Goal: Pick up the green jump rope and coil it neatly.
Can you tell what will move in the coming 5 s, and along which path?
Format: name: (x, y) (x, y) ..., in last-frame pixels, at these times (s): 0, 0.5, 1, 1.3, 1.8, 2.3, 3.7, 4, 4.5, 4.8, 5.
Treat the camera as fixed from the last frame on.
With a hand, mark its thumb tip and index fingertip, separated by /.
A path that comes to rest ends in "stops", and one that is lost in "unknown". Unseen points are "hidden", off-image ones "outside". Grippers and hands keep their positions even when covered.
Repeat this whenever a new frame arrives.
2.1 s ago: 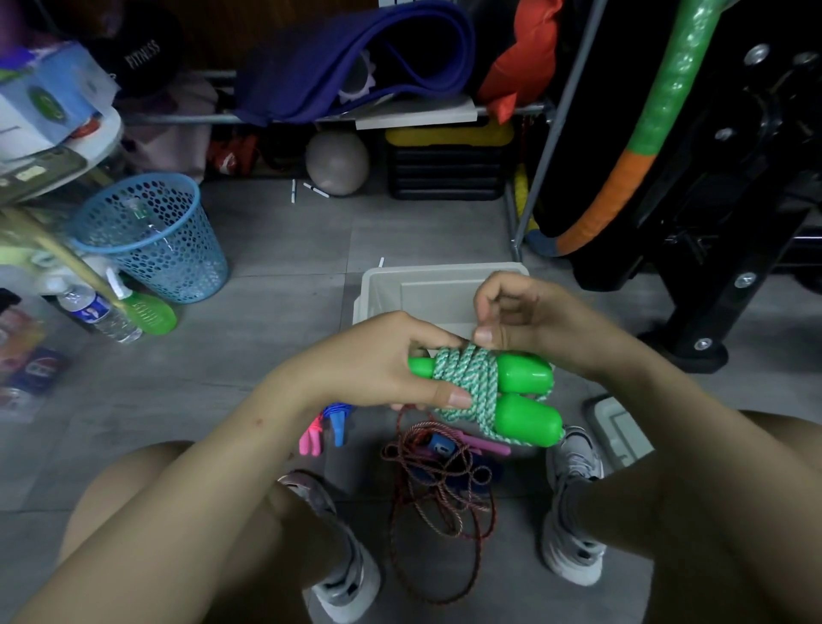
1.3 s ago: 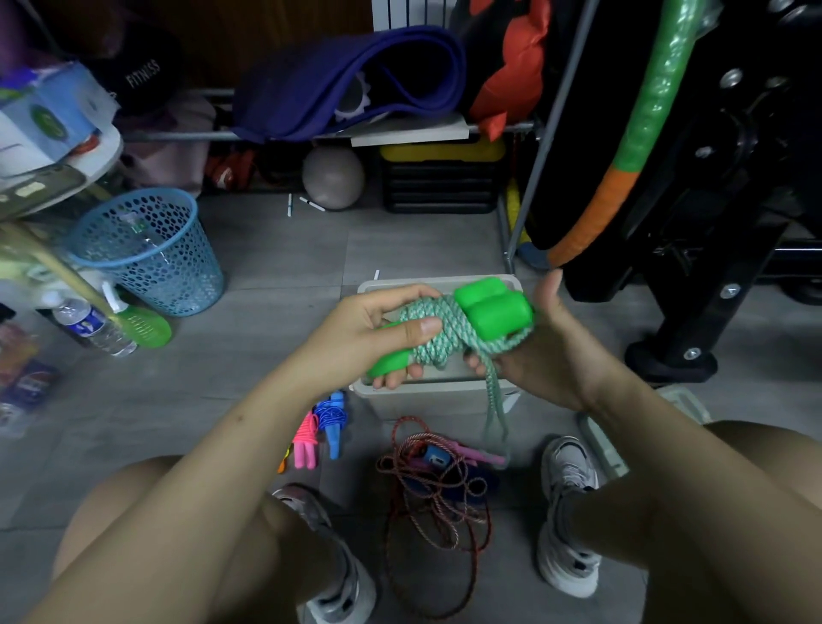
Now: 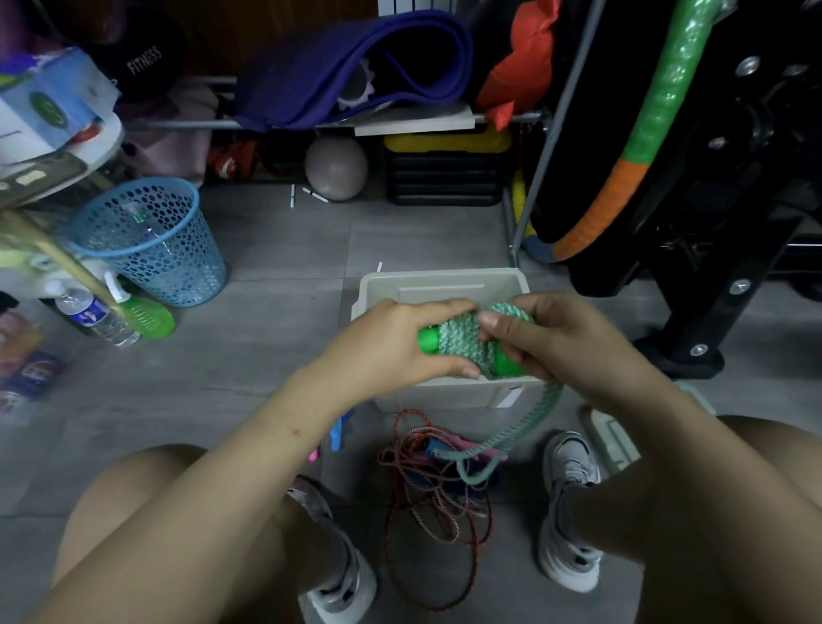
green jump rope: (473, 340) (490, 370) (493, 366) (480, 345) (455, 304) (459, 295) (495, 364) (499, 360) (483, 346) (469, 320) (459, 310)
left hand: (482, 369)/(479, 296) (489, 382)/(490, 304) (486, 380)/(498, 309) (463, 341)/(486, 296) (435, 295)/(447, 261) (449, 294)/(450, 254) (483, 374)/(514, 314) (484, 370)/(510, 323) (468, 353)/(489, 304) (448, 323)/(467, 281) (437, 309)/(450, 268)
right hand: (478, 313)/(482, 343) (484, 327)/(494, 326) (491, 316)/(491, 315) (529, 302)/(474, 308) (474, 315)/(466, 318) (469, 296)/(477, 348) (485, 320)/(491, 286) (495, 305)/(482, 313) (507, 284)/(483, 300) (489, 370)/(462, 322) (468, 329)/(459, 321)

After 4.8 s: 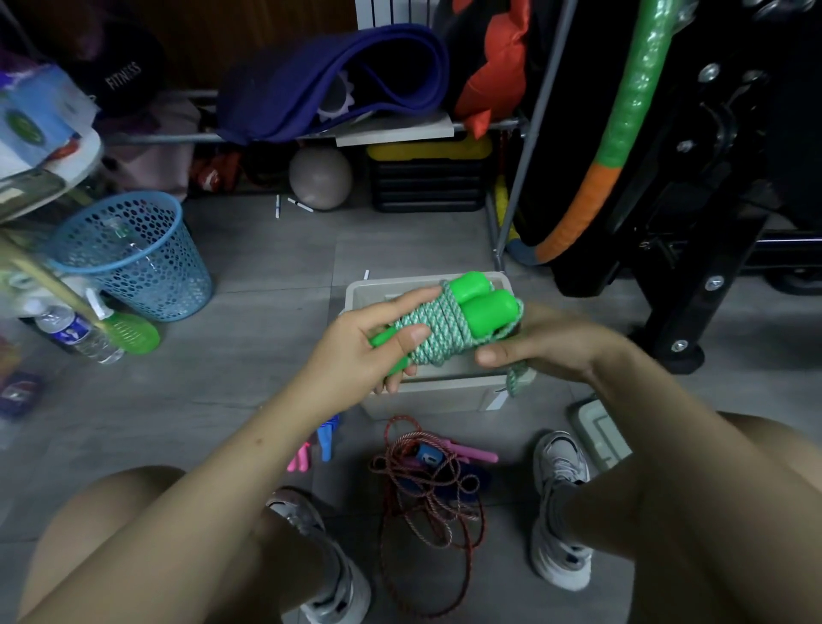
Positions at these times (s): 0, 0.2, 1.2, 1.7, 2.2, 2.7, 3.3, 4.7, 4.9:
green jump rope: (447, 324) (437, 315) (429, 295) (437, 310) (448, 295) (451, 310) (458, 326) (453, 310) (453, 309)
left hand: (426, 328)/(443, 287) (416, 315)/(427, 275) (425, 301)/(415, 254) (436, 314)/(428, 269) (447, 311)/(440, 268) (438, 313)/(437, 298) (443, 327)/(445, 325) (433, 318)/(429, 315) (433, 306)/(428, 308)
right hand: (467, 373)/(442, 327) (446, 334)/(438, 326) (460, 301)/(459, 293) (446, 300)/(447, 278) (449, 290)/(452, 287) (446, 293)/(452, 289) (442, 301)/(445, 293) (442, 324)/(436, 303) (436, 315)/(433, 290)

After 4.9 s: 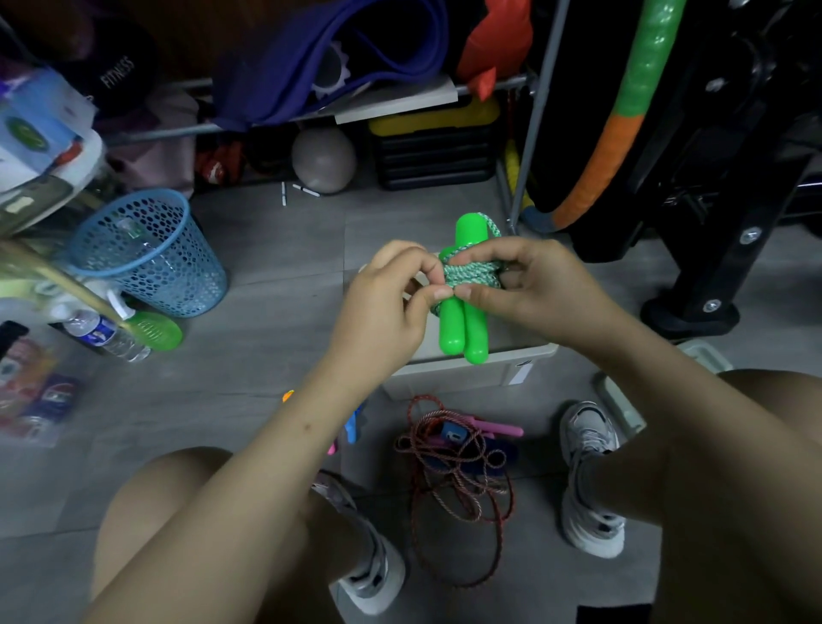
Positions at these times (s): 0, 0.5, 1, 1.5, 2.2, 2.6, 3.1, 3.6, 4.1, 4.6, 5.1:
green jump rope: (467, 283) (472, 275) (471, 275) (471, 273) (466, 279) (466, 286) (466, 286) (468, 291) (465, 278) (469, 261) (470, 263)
left hand: (446, 282)/(441, 285) (444, 264)/(437, 262) (434, 264)/(437, 271) (440, 283)/(438, 254) (440, 280)/(423, 257) (450, 282)/(422, 256) (446, 293)/(431, 220) (448, 296)/(456, 243) (447, 279)/(452, 268) (454, 277)/(456, 263) (431, 269)/(445, 271)
right hand: (450, 292)/(445, 265) (460, 270)/(452, 250) (461, 271)/(450, 249) (460, 274)/(453, 253) (452, 276)/(449, 263) (453, 274)/(446, 266) (459, 272)/(452, 268) (458, 273)/(462, 262) (455, 273)/(459, 257) (470, 274)/(465, 230) (473, 268)/(477, 221)

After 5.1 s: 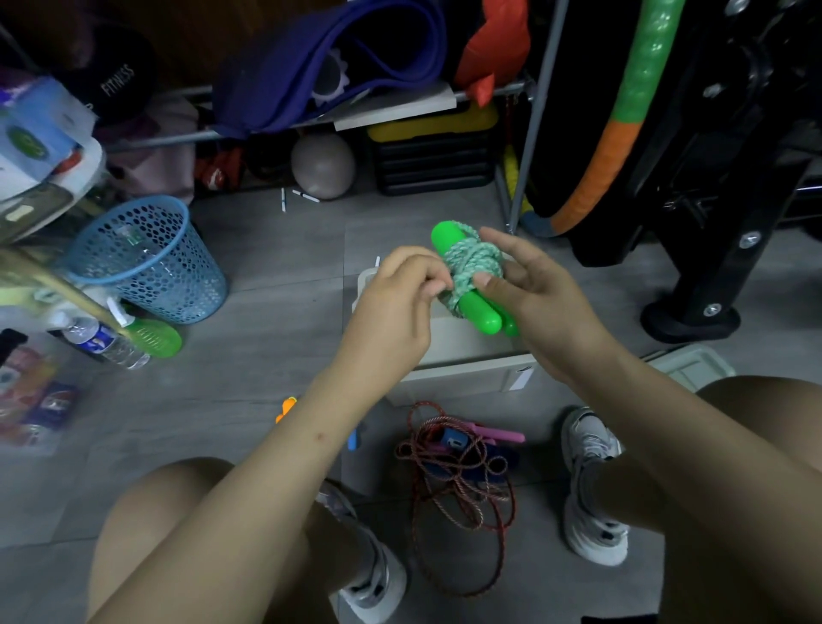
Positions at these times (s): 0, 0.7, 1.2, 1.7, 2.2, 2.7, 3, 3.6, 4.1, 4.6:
green jump rope: (470, 272) (470, 248) (467, 242) (466, 237) (462, 240) (465, 242) (442, 281) (360, 361) (352, 434) (321, 408)
left hand: (431, 278)/(444, 279) (455, 278)/(456, 300) (450, 276)/(455, 281) (444, 267)/(449, 289) (459, 259)/(447, 305) (430, 250)/(449, 296) (438, 287)/(433, 280) (368, 373)/(363, 356) (354, 451)/(352, 438) (327, 415)/(319, 416)
right hand: (473, 277)/(476, 229) (469, 273)/(492, 205) (467, 266)/(488, 219) (472, 255)/(453, 270) (484, 250)/(472, 282) (482, 253)/(462, 275) (445, 304)/(427, 298) (365, 346)/(354, 347) (358, 435)/(365, 436) (332, 413)/(337, 408)

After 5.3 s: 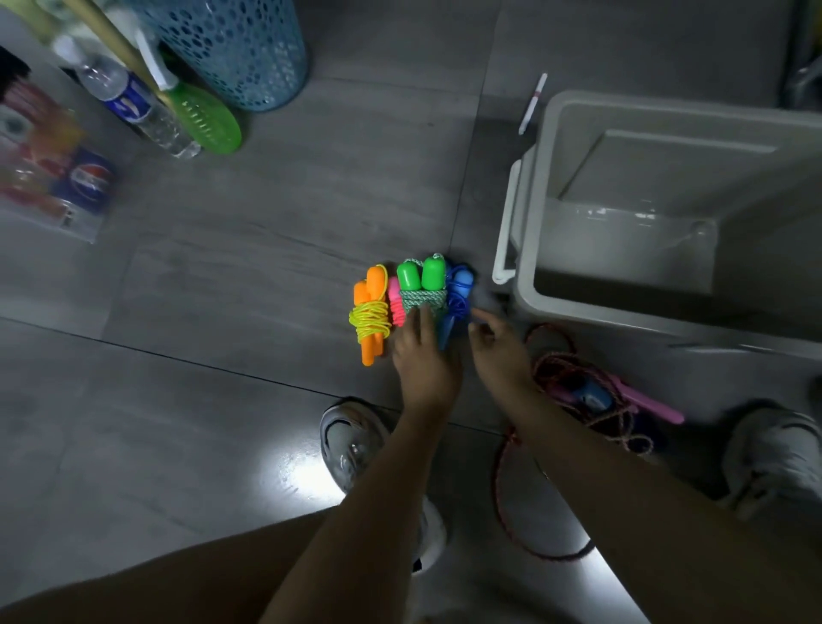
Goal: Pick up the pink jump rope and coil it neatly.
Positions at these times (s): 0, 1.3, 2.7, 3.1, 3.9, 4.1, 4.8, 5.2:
green jump rope: (423, 299) (450, 318) stops
pink jump rope: (616, 409) (609, 422) (711, 453) outside outside outside outside outside
left hand: (450, 344)/(426, 312) (595, 407)/(572, 377) (766, 367)/(778, 382) outside outside outside unknown
right hand: (472, 325)/(470, 310) (627, 403)/(620, 400) (781, 413)/(755, 415) outside unknown

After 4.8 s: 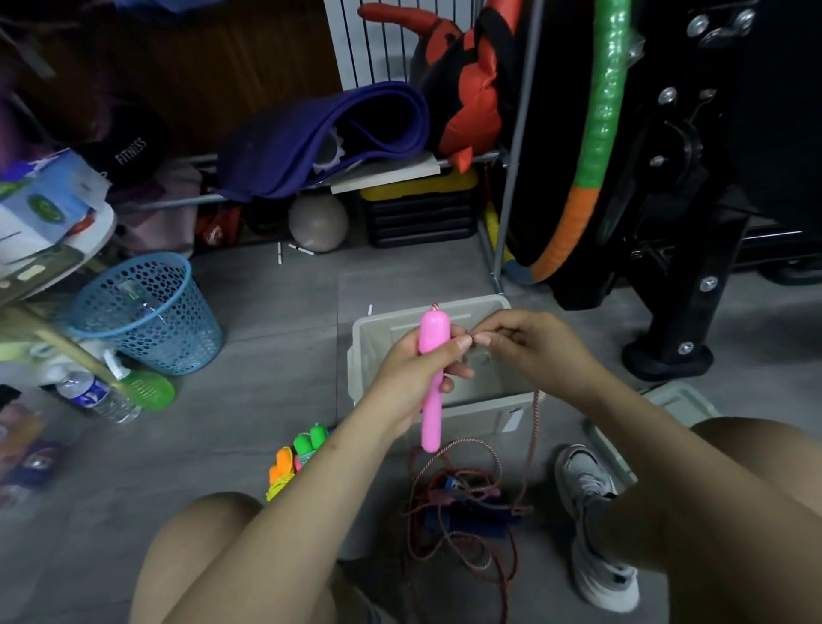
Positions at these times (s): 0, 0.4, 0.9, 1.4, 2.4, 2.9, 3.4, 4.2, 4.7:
pink jump rope: (437, 376) (366, 351) (456, 372) (415, 358) (455, 368) (425, 355) (396, 354) (435, 380) (429, 368)
left hand: (467, 342)/(462, 340) (381, 312)/(368, 318) (482, 350)/(475, 343) (420, 311)/(418, 312) (472, 337)/(471, 335) (430, 316)/(439, 314) (399, 313)/(396, 314) (472, 350)/(469, 343) (450, 322)/(448, 321)
right hand: (472, 339)/(471, 343) (531, 330)/(530, 347) (484, 307)/(481, 310) (464, 366)/(461, 419) (494, 300)/(483, 305) (475, 348)/(466, 370) (485, 347)/(488, 370) (474, 316)/(481, 316) (474, 322)/(459, 335)

